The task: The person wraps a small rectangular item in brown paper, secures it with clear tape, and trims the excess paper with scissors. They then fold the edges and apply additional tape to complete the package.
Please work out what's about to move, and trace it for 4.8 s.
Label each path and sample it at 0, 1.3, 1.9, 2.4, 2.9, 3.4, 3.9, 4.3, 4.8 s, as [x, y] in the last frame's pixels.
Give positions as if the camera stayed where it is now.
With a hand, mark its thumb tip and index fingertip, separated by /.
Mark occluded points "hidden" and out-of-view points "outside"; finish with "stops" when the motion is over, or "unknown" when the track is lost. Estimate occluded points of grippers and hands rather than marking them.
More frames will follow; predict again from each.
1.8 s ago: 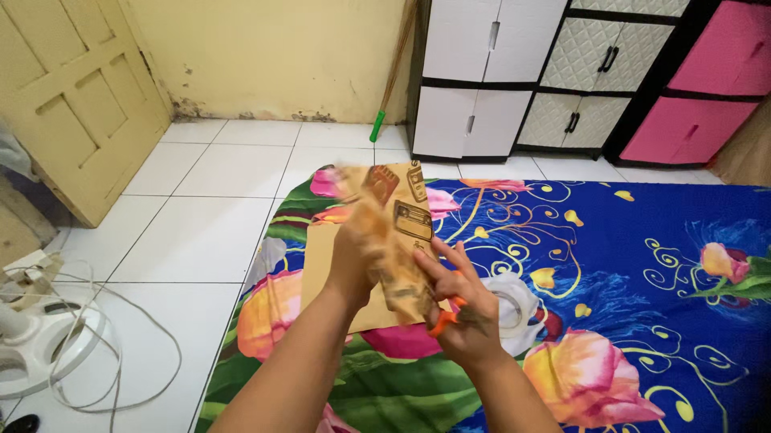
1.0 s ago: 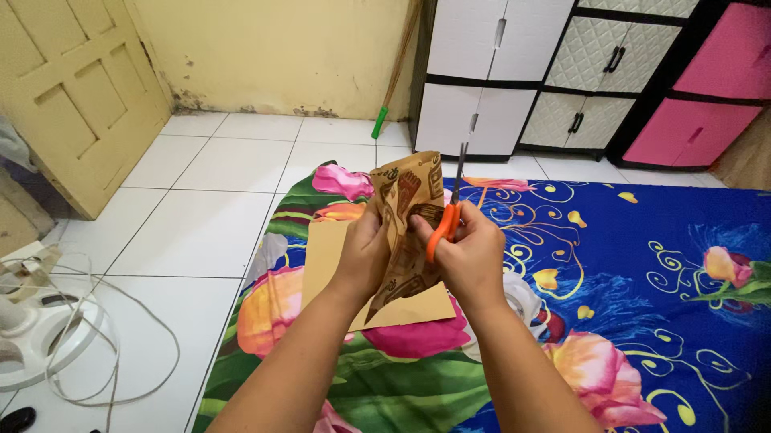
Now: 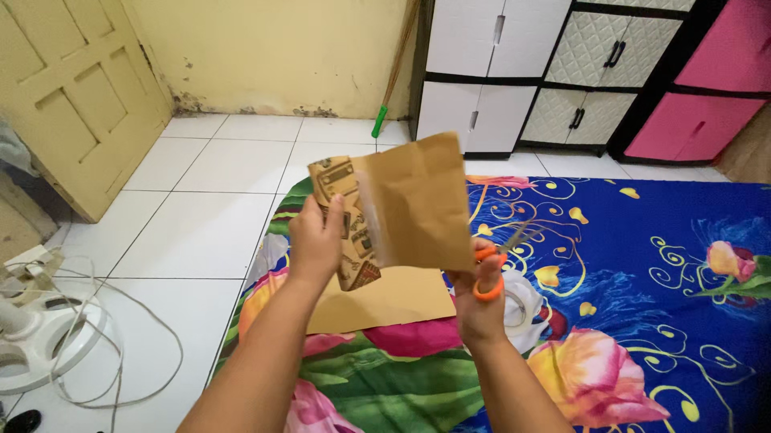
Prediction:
printed brown wrapping paper: [392, 210] [377, 157] [383, 165] [381, 161] [387, 158] [400, 158] [401, 165] [396, 169] [409, 176]
small clear plastic box: [365, 216] [338, 167] [345, 172] [343, 167] [348, 163] [361, 164] [366, 172] [363, 173] [370, 180]
orange-handled scissors: [496, 259] [428, 259] [429, 256] [429, 252] [433, 251] [442, 242] [441, 241] [444, 249] [448, 241]
left hand: [339, 196]/[335, 200] [298, 135]/[314, 133] [306, 140]/[323, 139] [304, 133]/[322, 133] [307, 129]/[325, 131] [320, 129]/[337, 130] [327, 137]/[343, 137] [323, 137]/[339, 135] [333, 143]/[349, 147]
right hand: [494, 258]/[468, 251] [411, 277]/[416, 277] [414, 274]/[419, 275] [412, 269]/[421, 275] [414, 267]/[424, 273] [424, 257]/[431, 266] [423, 256]/[427, 265] [427, 267]/[428, 270] [432, 254]/[440, 269]

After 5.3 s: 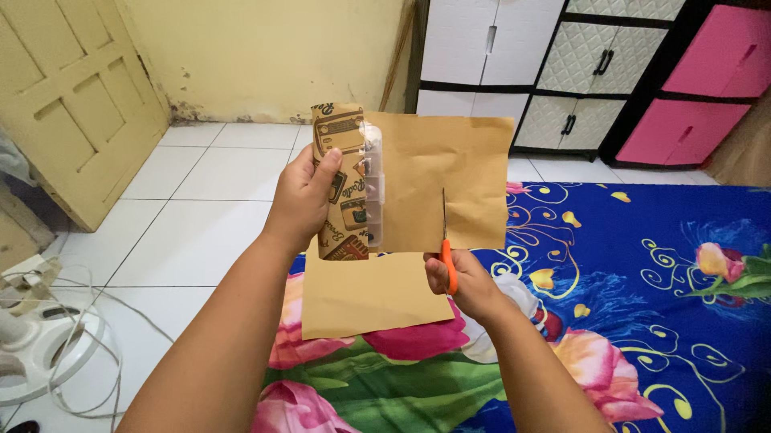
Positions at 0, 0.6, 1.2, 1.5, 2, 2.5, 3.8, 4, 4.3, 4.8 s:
printed brown wrapping paper: [410, 180] [414, 189] [423, 198] [426, 200] [426, 208] [422, 209] [416, 222] [391, 222] [363, 215] [350, 231]
small clear plastic box: [371, 186] [379, 193] [385, 202] [389, 203] [389, 211] [390, 211] [391, 224] [380, 222] [359, 215] [350, 234]
orange-handled scissors: [447, 245] [454, 240] [458, 237] [459, 231] [462, 224] [462, 222] [461, 220] [464, 229] [448, 289] [424, 296]
narrow brown paper strip: hidden hidden hidden hidden hidden hidden [506, 228] [531, 293] stops
left hand: [336, 150]/[351, 151] [343, 159]/[358, 159] [350, 167]/[364, 167] [355, 168]/[366, 169] [356, 174]/[371, 173] [357, 172]/[372, 175] [362, 189]/[375, 186] [349, 192]/[362, 189] [322, 199]/[332, 197] [335, 239]/[328, 230]
right hand: [428, 259]/[442, 280] [432, 254]/[431, 254] [438, 251]/[437, 249] [437, 246]/[445, 247] [439, 239]/[430, 229] [441, 240]/[430, 232] [437, 233]/[425, 229] [445, 235]/[443, 250] [432, 303]/[450, 285] [436, 308]/[438, 298]

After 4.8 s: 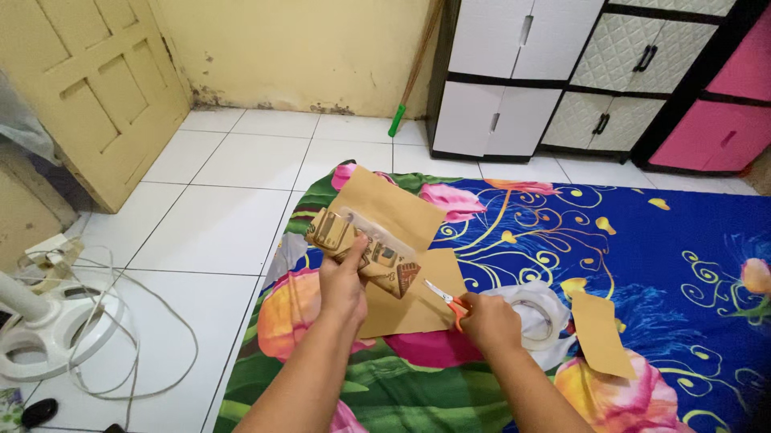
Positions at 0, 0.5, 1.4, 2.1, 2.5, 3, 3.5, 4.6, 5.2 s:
printed brown wrapping paper: [377, 232] [378, 222] [421, 226] [407, 277] [402, 287] [404, 295] [406, 305] [394, 185] [413, 175]
small clear plastic box: [377, 236] [378, 228] [418, 232] hidden hidden hidden hidden [383, 184] [397, 173]
orange-handled scissors: [452, 303] [443, 327] [450, 326] stops
left hand: [362, 240]/[354, 230] [363, 236]/[356, 221] [351, 233]/[390, 229] [380, 264]/[394, 247] [355, 279]/[376, 267] [364, 295]/[378, 281] [404, 289]/[399, 275] [349, 181]/[387, 181] [366, 177]/[396, 178]
right hand: [462, 315]/[463, 304] [459, 346]/[465, 342] [445, 242]/[448, 225] [443, 260]/[435, 245] [453, 265]/[446, 264] [439, 286]/[469, 272] [437, 295]/[461, 278] [426, 196]/[417, 192] [436, 195]/[429, 181]

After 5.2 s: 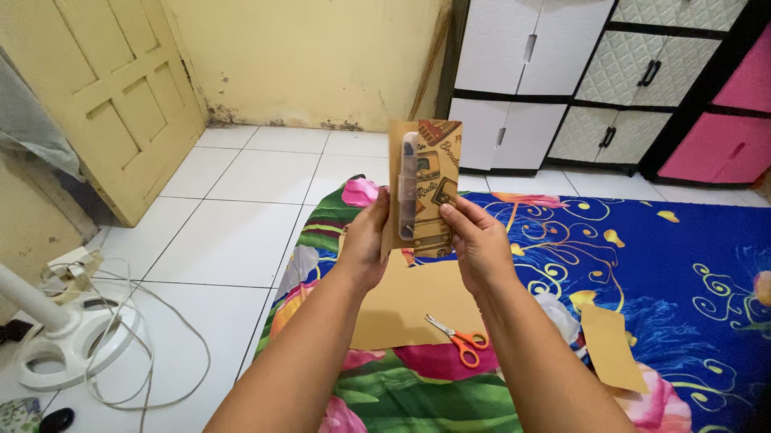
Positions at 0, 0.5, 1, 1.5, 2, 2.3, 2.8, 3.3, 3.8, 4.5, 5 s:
printed brown wrapping paper: [424, 189] [433, 190] [430, 182] [402, 213] [414, 219] [402, 251] [393, 302] [396, 302] [399, 303] [395, 302] [386, 293]
small clear plastic box: [408, 186] hidden hidden hidden hidden hidden hidden hidden hidden hidden [386, 287]
roll of clear tape: [535, 326] [535, 326] [535, 326] [535, 326] [535, 326] [535, 326] [535, 326] [535, 326] [537, 323] [519, 263] [433, 242]
left hand: [379, 191]/[408, 192] [402, 195]/[418, 200] [421, 200]/[416, 195] [393, 187]/[386, 177] [382, 215]/[379, 208] [380, 250]/[376, 245] [403, 332]/[401, 313] [408, 325]/[405, 318] [405, 322]/[407, 316] [404, 322]/[406, 313] [374, 238]/[391, 234]
right hand: [447, 208]/[440, 195] [452, 210]/[447, 196] [440, 211]/[444, 191] [420, 231]/[425, 203] [453, 211]/[490, 189] [441, 249]/[461, 221] [413, 304]/[435, 289] [499, 303]/[507, 304] [546, 330]/[563, 309] [546, 261]/[566, 249] [450, 231]/[466, 211]

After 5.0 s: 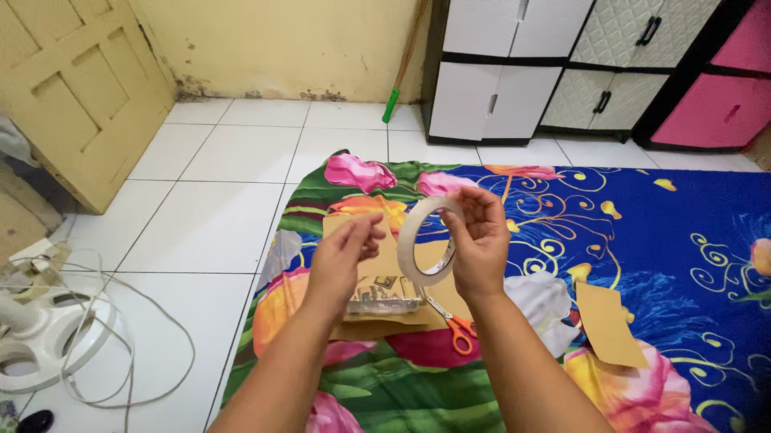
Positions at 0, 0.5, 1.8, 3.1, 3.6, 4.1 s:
orange-handled scissors: [453, 324] [453, 324] hidden [477, 293] [459, 241] [463, 229]
roll of clear tape: [430, 241] [436, 240] [371, 255] [358, 251] [388, 274] [409, 283]
left hand: [362, 225]/[380, 220] [402, 214]/[404, 216] [361, 184]/[366, 189] [372, 222]/[366, 182] [402, 242]/[405, 199] [418, 240]/[423, 198]
right hand: [445, 215]/[463, 192] [450, 211]/[464, 189] [402, 301]/[409, 269] [488, 317]/[486, 291] [476, 265]/[461, 247] [484, 248]/[468, 234]

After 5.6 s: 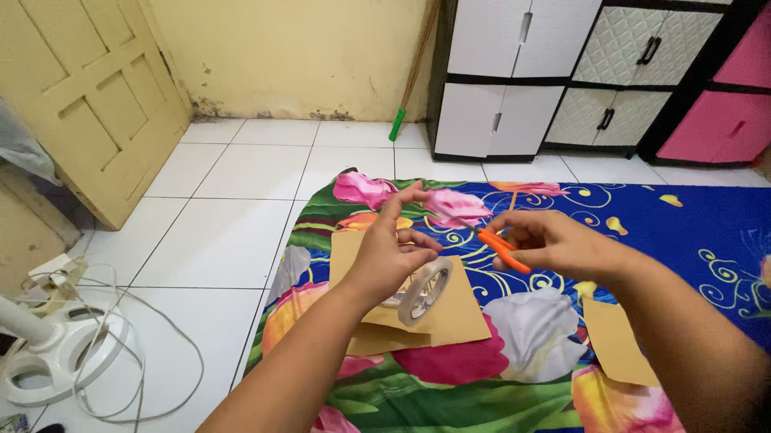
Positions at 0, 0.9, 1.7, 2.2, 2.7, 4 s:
orange-handled scissors: [490, 242] [453, 228] [440, 208] [486, 236] [475, 269] [450, 213]
roll of clear tape: [424, 292] [428, 302] [421, 269] [398, 256] [401, 259] [376, 236]
left hand: [433, 255]/[429, 198] [430, 250]/[394, 170] [417, 229]/[389, 172] [411, 220]/[401, 179] [414, 217]/[405, 185] [392, 200]/[368, 152]
right hand: [504, 265]/[486, 245] [442, 249]/[450, 221] [422, 220]/[435, 197] [465, 250]/[469, 230] [458, 278]/[456, 264] [466, 234]/[450, 203]

